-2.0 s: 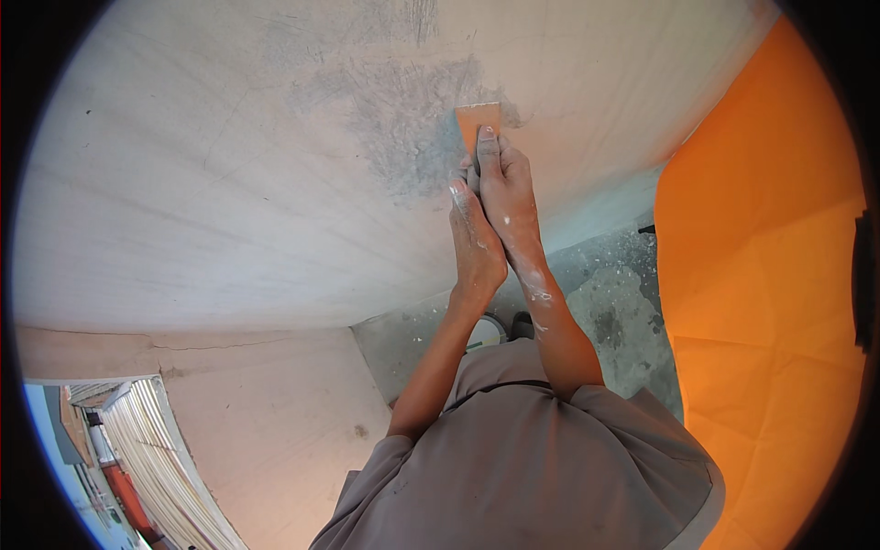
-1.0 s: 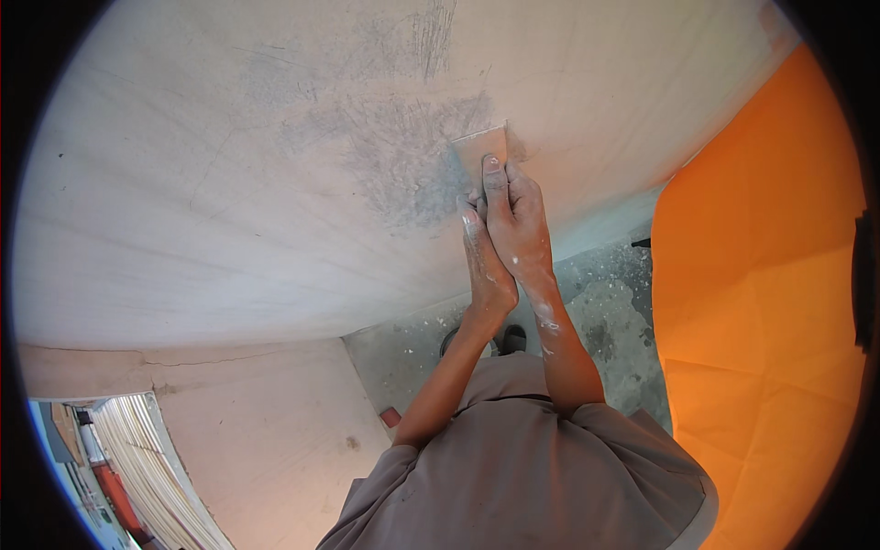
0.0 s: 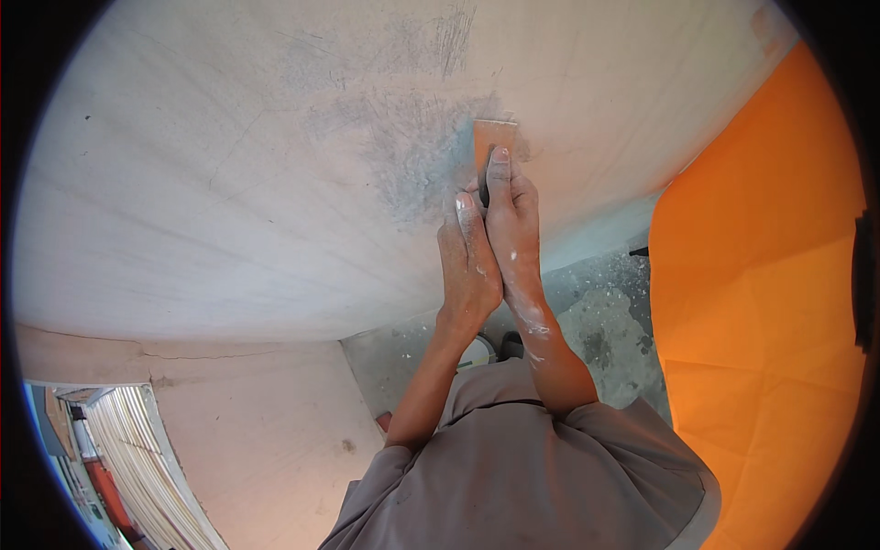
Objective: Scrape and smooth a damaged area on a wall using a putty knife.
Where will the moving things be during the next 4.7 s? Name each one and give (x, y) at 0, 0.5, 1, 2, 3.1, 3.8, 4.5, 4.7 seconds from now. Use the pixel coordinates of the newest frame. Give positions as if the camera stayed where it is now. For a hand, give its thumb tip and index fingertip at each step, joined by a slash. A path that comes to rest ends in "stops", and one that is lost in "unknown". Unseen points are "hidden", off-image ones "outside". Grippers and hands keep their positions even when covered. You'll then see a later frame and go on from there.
metal putty knife: (492, 168) (490, 156) (485, 168) (478, 163) (489, 150) (497, 151) (523, 173) (527, 174)
left hand: (466, 199)/(493, 190) (465, 178)/(496, 178) (460, 195)/(491, 187) (457, 195)/(489, 192) (473, 170)/(498, 173) (480, 177)/(504, 174) (512, 201)/(524, 182) (577, 216)/(546, 178)
right hand: (498, 150)/(468, 194) (504, 131)/(469, 178) (490, 151)/(467, 195) (484, 145)/(462, 193) (498, 126)/(470, 170) (501, 132)/(482, 174) (521, 150)/(521, 191) (522, 152)/(528, 186)

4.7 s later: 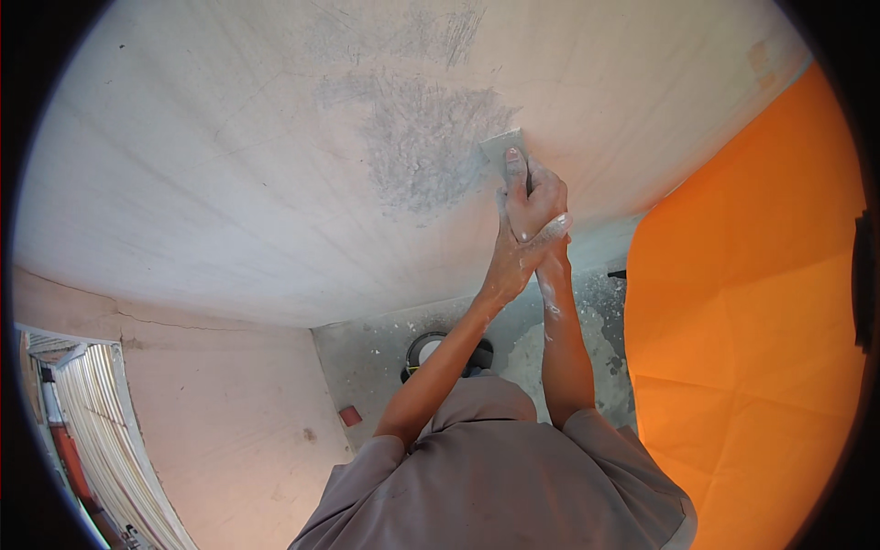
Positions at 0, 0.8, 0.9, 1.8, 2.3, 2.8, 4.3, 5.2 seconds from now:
metal putty knife: (514, 173) (512, 135) (509, 143) (476, 296) (497, 192) (498, 247) (483, 256) (460, 195)
left hand: (558, 217)/(533, 181) (558, 205)/(516, 166) (559, 203)/(513, 162) (480, 383)/(487, 348) (429, 333)/(427, 322) (430, 303)/(430, 295) (459, 296)/(450, 249) (466, 231)/(444, 192)
right hand: (513, 151)/(515, 186) (507, 125)/(496, 170) (507, 124)/(497, 167) (479, 296)/(460, 311) (495, 197)/(499, 237) (501, 230)/(513, 260) (485, 260)/(464, 292) (464, 195)/(459, 204)

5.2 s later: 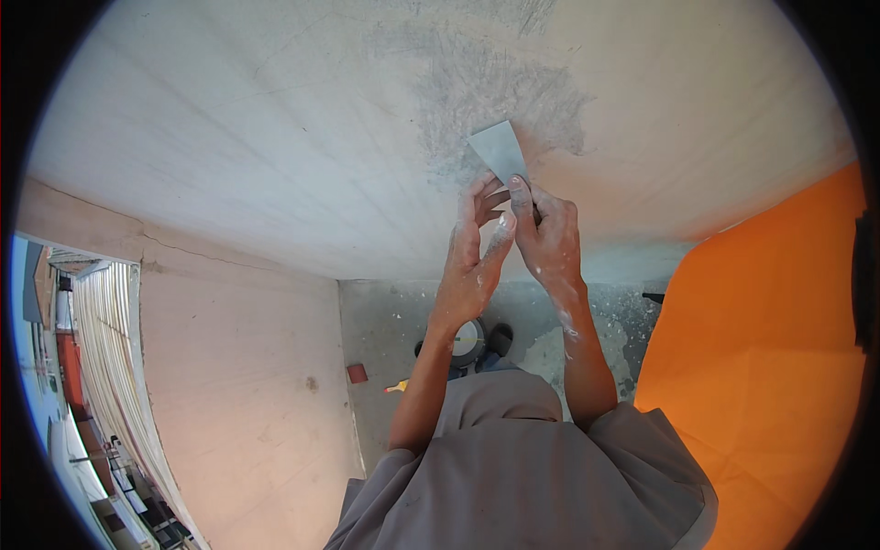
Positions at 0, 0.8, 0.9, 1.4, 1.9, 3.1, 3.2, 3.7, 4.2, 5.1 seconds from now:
metal putty knife: (516, 179) (522, 165) (511, 168) (554, 198) (547, 190) (563, 202) (563, 202) (561, 203) (559, 202) (573, 205)
left hand: (515, 219)/(499, 172) (534, 224)/(478, 151) (528, 219)/(476, 149) (569, 248)/(563, 204) (563, 228)/(551, 180) (570, 219)/(576, 206) (566, 216)/(575, 206) (556, 219)/(570, 209) (564, 211)/(564, 213) (578, 218)/(585, 215)
right hand: (520, 180)/(513, 189) (514, 167)/(500, 187) (515, 169)/(494, 193) (561, 198)/(536, 232) (560, 193)/(535, 219) (566, 203)/(548, 233) (563, 203)/(545, 232) (563, 199)/(544, 224) (560, 202)/(541, 233) (575, 206)/(556, 241)

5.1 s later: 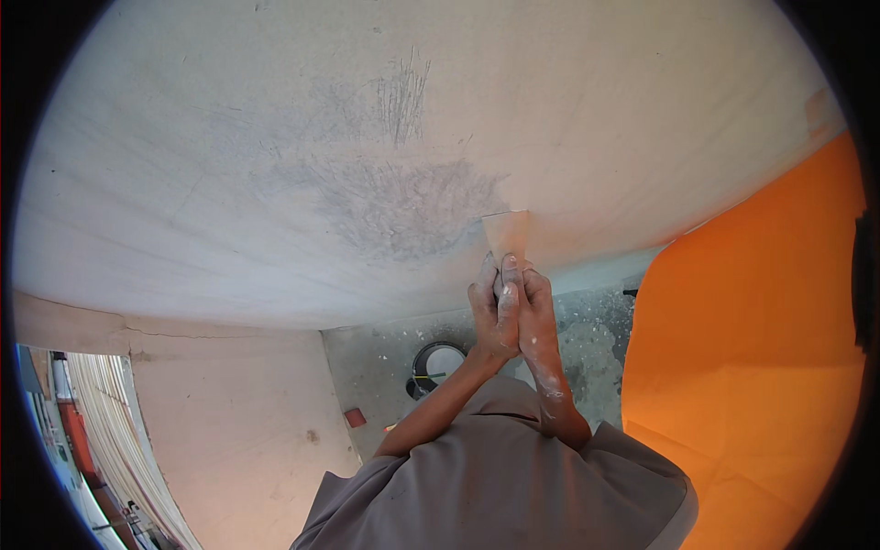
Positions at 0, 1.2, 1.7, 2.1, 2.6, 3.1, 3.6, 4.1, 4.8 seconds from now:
metal putty knife: (510, 261) (520, 255) (521, 227) (506, 235) (509, 259) (517, 256) (503, 244) (510, 257) (511, 253)
left hand: (511, 281)/(524, 268) (518, 275)/(536, 258) (526, 260)/(521, 224) (505, 273)/(490, 236) (502, 273)/(522, 263) (508, 272)/(535, 265) (497, 253)/(513, 248) (506, 273)/(527, 264) (505, 269)/(523, 262)
right hand: (512, 261)/(500, 296) (522, 253)/(512, 285) (522, 228)/(509, 269) (503, 228)/(495, 269) (511, 247)/(496, 279) (516, 248)/(509, 279) (504, 238)/(489, 275) (512, 251)/(502, 279) (511, 246)/(500, 275)

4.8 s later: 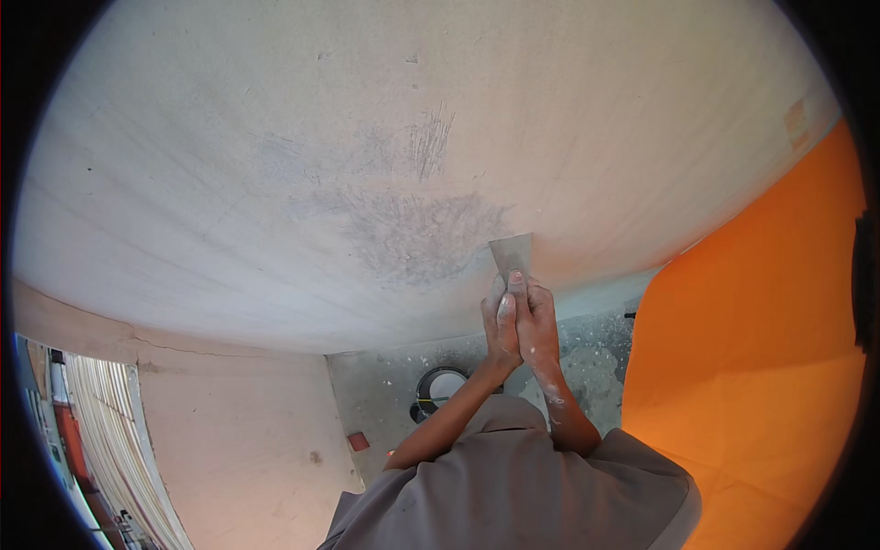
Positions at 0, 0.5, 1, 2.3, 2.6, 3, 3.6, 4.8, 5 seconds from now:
metal putty knife: (516, 280) (512, 288) (515, 287) (547, 255) (536, 257) (539, 265) (568, 250) (532, 246) (541, 247)
left hand: (511, 296)/(527, 289) (508, 300)/(521, 293) (511, 302)/(524, 296) (415, 328)/(419, 325) (466, 322)/(469, 315) (466, 307)/(469, 300) (491, 312)/(494, 309) (564, 301)/(544, 262) (565, 308)/(555, 277)
right hand: (516, 274)/(506, 301) (515, 283)/(502, 310) (518, 282)/(507, 307) (544, 246)/(537, 273) (534, 247)/(529, 278) (538, 253)/(536, 279) (559, 241)/(562, 251) (538, 234)/(519, 269) (544, 240)/(529, 276)

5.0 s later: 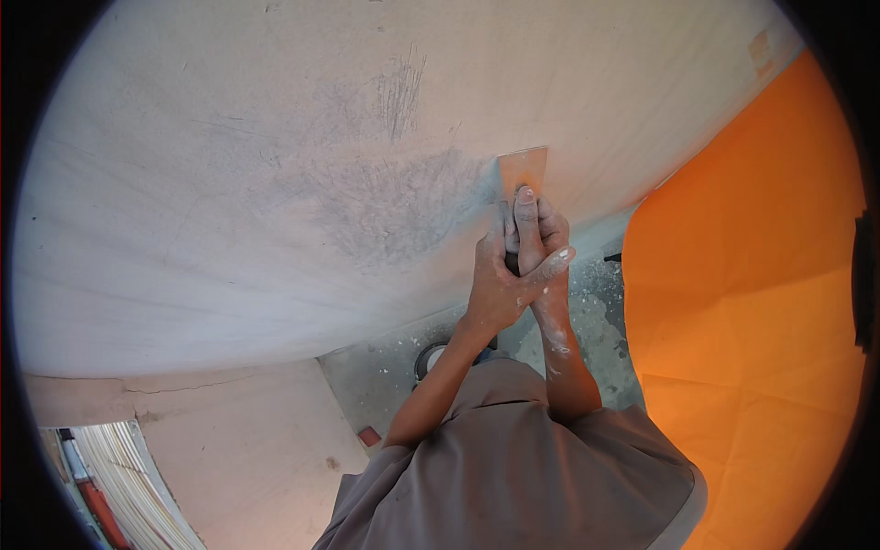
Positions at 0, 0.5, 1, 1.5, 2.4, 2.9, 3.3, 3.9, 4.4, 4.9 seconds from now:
metal putty knife: (521, 199) (477, 240) (474, 240) (487, 237) (495, 234) (492, 212) (506, 255) (510, 231) (495, 233) (499, 232)
left hand: (557, 258)/(539, 229) (489, 274)/(475, 275) (482, 264)/(478, 256) (488, 265)/(489, 262) (506, 256)/(501, 234) (505, 240)/(501, 225) (532, 287)/(530, 264) (548, 263)/(548, 244) (531, 258)/(515, 247) (533, 258)/(525, 254)
right hand: (524, 192)/(515, 231) (484, 234)/(474, 270) (481, 230)/(472, 267) (491, 225)/(484, 263) (495, 224)/(491, 261) (500, 204)/(490, 244) (509, 246)/(508, 271) (507, 233)/(508, 231) (492, 220)/(485, 251) (496, 220)/(496, 251)

